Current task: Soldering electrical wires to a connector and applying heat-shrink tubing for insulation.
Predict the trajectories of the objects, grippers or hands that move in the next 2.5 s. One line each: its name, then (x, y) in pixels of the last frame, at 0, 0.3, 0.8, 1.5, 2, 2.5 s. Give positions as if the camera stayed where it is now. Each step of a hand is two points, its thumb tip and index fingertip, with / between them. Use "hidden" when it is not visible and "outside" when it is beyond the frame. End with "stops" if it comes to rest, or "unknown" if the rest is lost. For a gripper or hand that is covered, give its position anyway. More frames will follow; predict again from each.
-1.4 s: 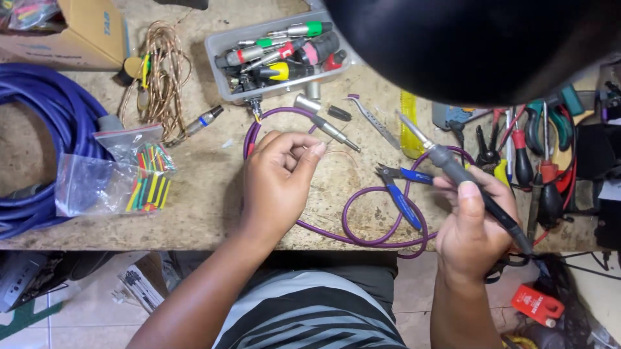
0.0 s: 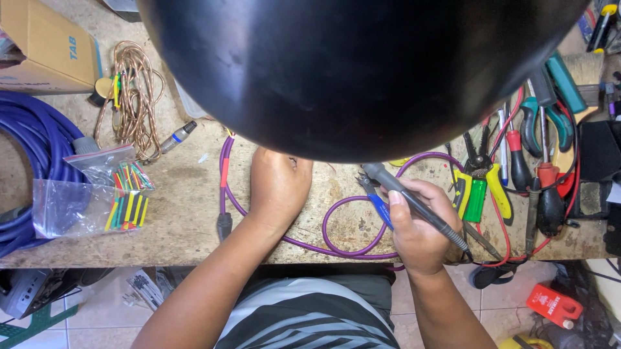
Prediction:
gray and black soldering iron: (401, 191) (399, 190) (397, 189) (396, 190) (397, 189) (417, 188)
left hand: (298, 147)/(302, 148) (298, 148)/(300, 150) (299, 149)/(298, 154) (302, 149)/(296, 159) (306, 147)/(297, 160) (301, 159)/(288, 175)
right hand: (396, 192)/(401, 182) (393, 190)/(399, 181) (391, 190)/(398, 181) (390, 189)/(397, 178) (391, 190)/(395, 178) (408, 187)/(416, 180)

